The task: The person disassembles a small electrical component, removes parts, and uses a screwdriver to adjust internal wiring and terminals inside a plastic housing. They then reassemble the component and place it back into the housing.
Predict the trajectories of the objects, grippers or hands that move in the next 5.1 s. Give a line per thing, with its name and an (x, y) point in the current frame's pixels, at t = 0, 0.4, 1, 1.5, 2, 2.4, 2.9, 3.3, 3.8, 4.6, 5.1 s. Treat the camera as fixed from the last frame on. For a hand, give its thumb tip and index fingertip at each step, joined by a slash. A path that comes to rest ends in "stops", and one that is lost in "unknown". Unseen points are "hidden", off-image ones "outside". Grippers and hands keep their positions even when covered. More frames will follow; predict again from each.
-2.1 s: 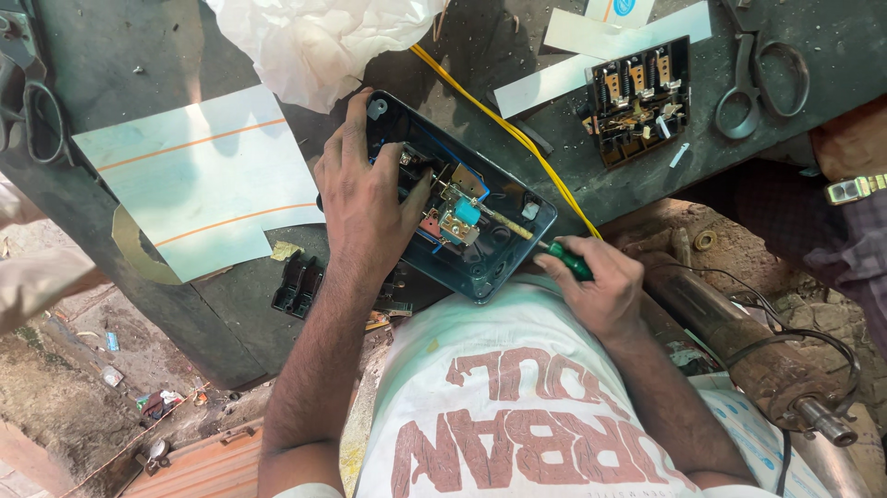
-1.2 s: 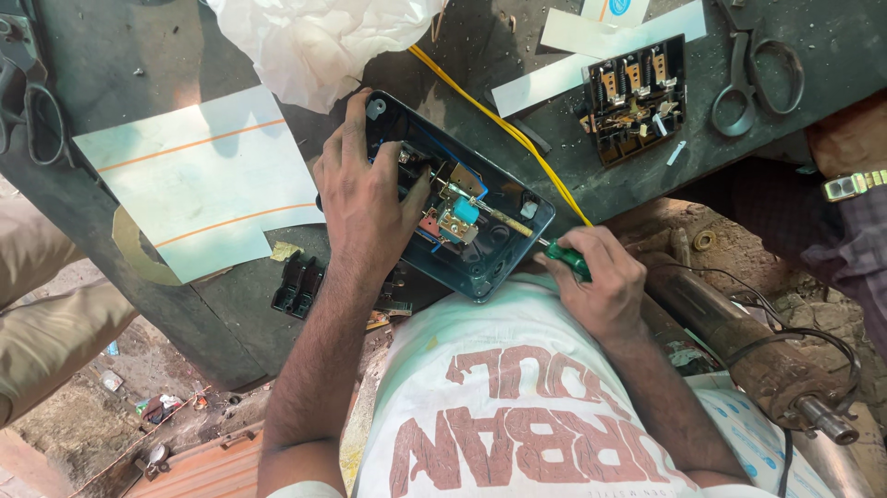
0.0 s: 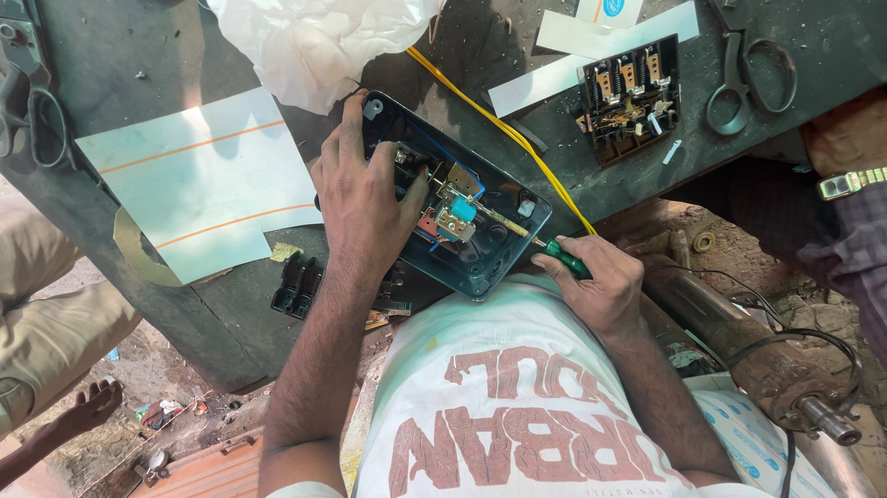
green-handled screwdriver: (534, 239) (533, 241) (535, 238) (535, 235) (546, 241) (820, 106) outside hidden hidden hidden hidden
black terminal block with metal contacts: (407, 165) (408, 166) (410, 166) (409, 165) (409, 165) (418, 161) (417, 164) (411, 170) (402, 174) (431, 207) (431, 201)
left hand: (421, 180)/(394, 153) (421, 182)/(395, 156) (424, 179)/(399, 150) (420, 173)/(394, 154) (416, 177)/(392, 154) (425, 189)/(384, 155) (429, 188)/(398, 167) (427, 197)/(392, 180) (407, 189)/(386, 191) (428, 278)/(422, 276) (414, 251)/(405, 236)
right hand: (535, 261)/(559, 244) (535, 261)/(558, 244) (543, 253)/(562, 245) (535, 256)/(563, 241) (558, 273)/(582, 244) (824, 177)/(863, 154) outside (473, 152)/(461, 138) (457, 165)/(414, 123) (463, 201)/(429, 188) (453, 202)/(426, 186)

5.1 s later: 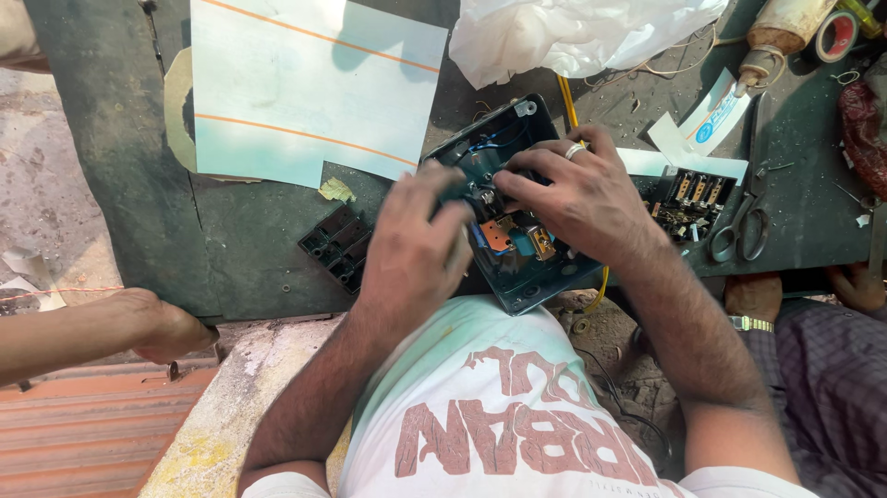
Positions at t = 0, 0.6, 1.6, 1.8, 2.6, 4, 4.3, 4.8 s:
dark open plastic housing: (513, 205) (517, 208) (517, 207) (520, 204) (524, 185) (528, 163) (524, 175) (526, 185)
black terminal block with metal contacts: (496, 196) (500, 198) (503, 199) (508, 192) (521, 192) (547, 183) (526, 179) (520, 184)
left hand: (465, 232)/(464, 214) (441, 191)/(451, 133) (443, 190)/(449, 133) (448, 185)/(450, 131) (451, 184)/(452, 126) (460, 164)/(456, 134) (458, 171)/(461, 133) (489, 160)/(501, 141)
right hand: (514, 206)/(504, 181) (507, 192)/(500, 179) (524, 218)/(513, 177) (533, 212)/(520, 181) (553, 197)/(532, 171) (570, 175)/(557, 167) (543, 175)/(527, 148) (544, 186)/(531, 162)

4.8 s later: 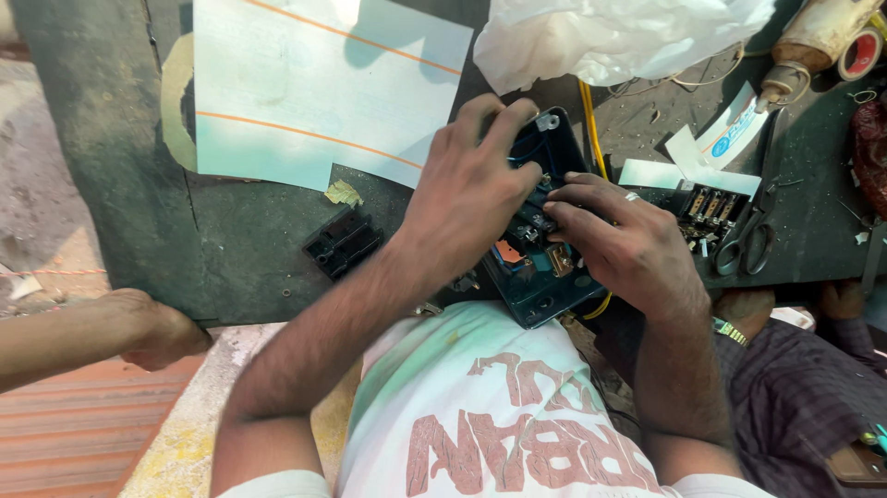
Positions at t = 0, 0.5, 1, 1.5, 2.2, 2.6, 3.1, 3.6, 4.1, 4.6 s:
black terminal block with metal contacts: (532, 216) (520, 210) (533, 199) (533, 199) (533, 199) (533, 199) (532, 185) stops
left hand: (505, 195)/(520, 176) (514, 172)/(510, 174) (551, 231)/(564, 216) (729, 355)/(757, 313) (628, 320)/(627, 310) (540, 247)/(529, 296) (523, 224)/(510, 185) (525, 223)/(524, 181) (524, 226)/(525, 189) (523, 229)/(523, 195)
right hand: (563, 229)/(553, 205) (554, 246)/(553, 214) (600, 250)/(618, 219) (712, 348)/(741, 344) (670, 329)/(689, 329) (697, 267)/(722, 258) (584, 248)/(576, 227) (594, 260)/(564, 213) (586, 253)/(565, 215) (579, 257)/(571, 215)

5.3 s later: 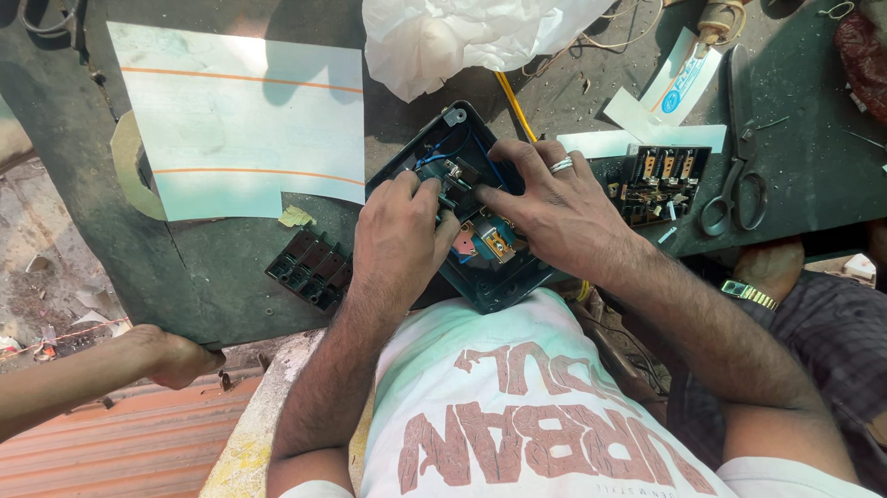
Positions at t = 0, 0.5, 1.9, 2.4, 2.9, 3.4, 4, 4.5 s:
dark open plastic housing: (470, 208) (474, 203) (469, 214) (496, 209) stops
black terminal block with metal contacts: (450, 184) (451, 183) (465, 194) stops
small brass strip: hidden hidden hidden (560, 265) (485, 390) (428, 390) (417, 389) (417, 398)
left hand: (447, 217)/(433, 194) (450, 217)/(438, 184) (388, 264)/(407, 236) (392, 301)/(403, 274) (426, 344)/(438, 317) (408, 391)/(412, 365) (395, 392)/(393, 375) (389, 404)/(391, 388)
right hand: (518, 229)/(483, 196) (529, 218)/(493, 193) (523, 242)/(529, 232) (570, 286)/(581, 279) (496, 410)/(507, 410) (426, 423)/(430, 431) (409, 415)/(427, 410) (388, 449)/(431, 404)

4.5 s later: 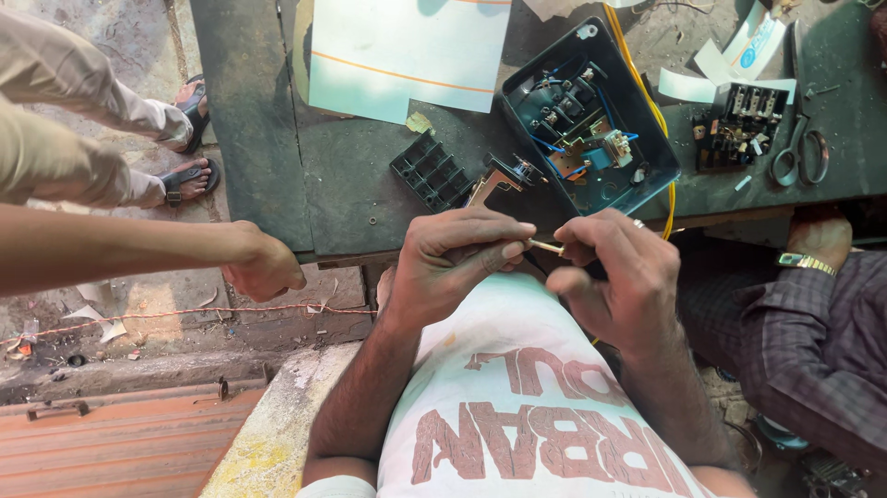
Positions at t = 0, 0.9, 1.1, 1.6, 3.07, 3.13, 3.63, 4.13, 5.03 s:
dark open plastic housing: (589, 122) (589, 122) (589, 122) (589, 122) (589, 122) (589, 122) (589, 122) (586, 148) (575, 150)
black terminal block with metal contacts: (568, 102) (568, 102) (568, 102) (568, 102) (568, 102) (568, 102) (568, 102) (568, 102) (558, 118)
small brass strip: (546, 246) (430, 241) (402, 210) (413, 214) hidden hidden hidden hidden hidden
left hand: (516, 251)/(526, 227) (415, 250)/(416, 232) (394, 210)/(390, 177) (392, 206)/(376, 158) (595, 208)/(573, 135) (600, 211)/(574, 138) (561, 207)/(521, 159) (570, 181)/(558, 108) (550, 153)/(536, 128)
right hand: (531, 272)/(569, 241) (472, 279)/(490, 252) (483, 269)/(503, 244) (634, 234)/(650, 231) outside/(884, 130) outside unknown

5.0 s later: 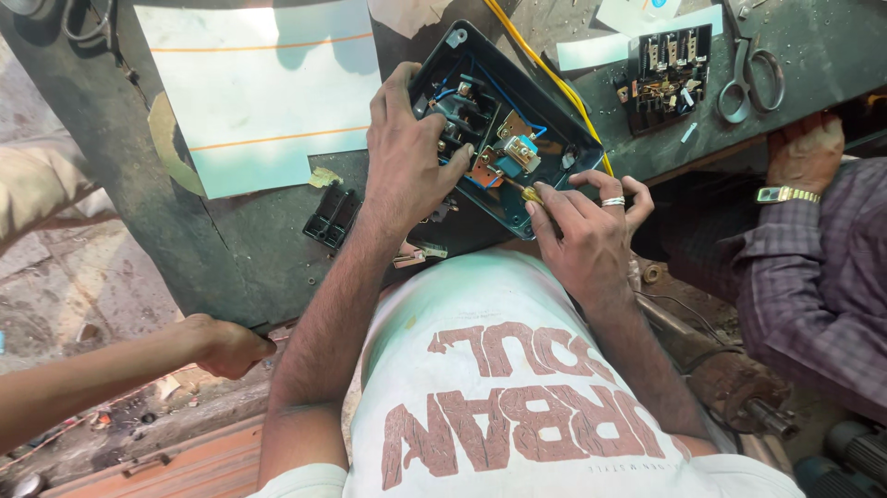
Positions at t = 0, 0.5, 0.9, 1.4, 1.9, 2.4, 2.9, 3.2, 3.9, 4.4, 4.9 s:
dark open plastic housing: (502, 131) (501, 128) (500, 128) (505, 131) (505, 135) (508, 133) (510, 130) (511, 133) (514, 135) (528, 128) (528, 128)
black terminal block with metal contacts: (462, 113) (463, 110) (464, 106) (469, 108) (470, 107) (474, 104) (476, 99) (457, 93) (466, 105) (484, 89) (494, 68)
small yellow-handled screwdriver: (528, 194) (519, 194) (517, 190) (522, 192) (525, 199) (525, 195) (525, 188) (536, 205) (657, 208) (645, 122) (646, 119)
left hand: (465, 152)/(444, 131) (459, 148)/(444, 119) (461, 148)/(443, 119) (463, 151)/(438, 120) (469, 149)/(445, 109) (462, 149)/(450, 124) (463, 148)/(443, 119) (451, 134)/(435, 112) (474, 163)/(447, 110) (484, 119)/(457, 101) (483, 62)/(470, 83)
right hand: (528, 204)/(539, 185) (517, 207)/(529, 186) (514, 204)/(524, 182) (517, 205)/(528, 185) (518, 206)/(528, 193) (515, 198)/(528, 192) (512, 193)/(531, 198) (515, 197)/(533, 195) (622, 199)/(656, 200) (656, 130)/(669, 125) (672, 130)/(688, 125)

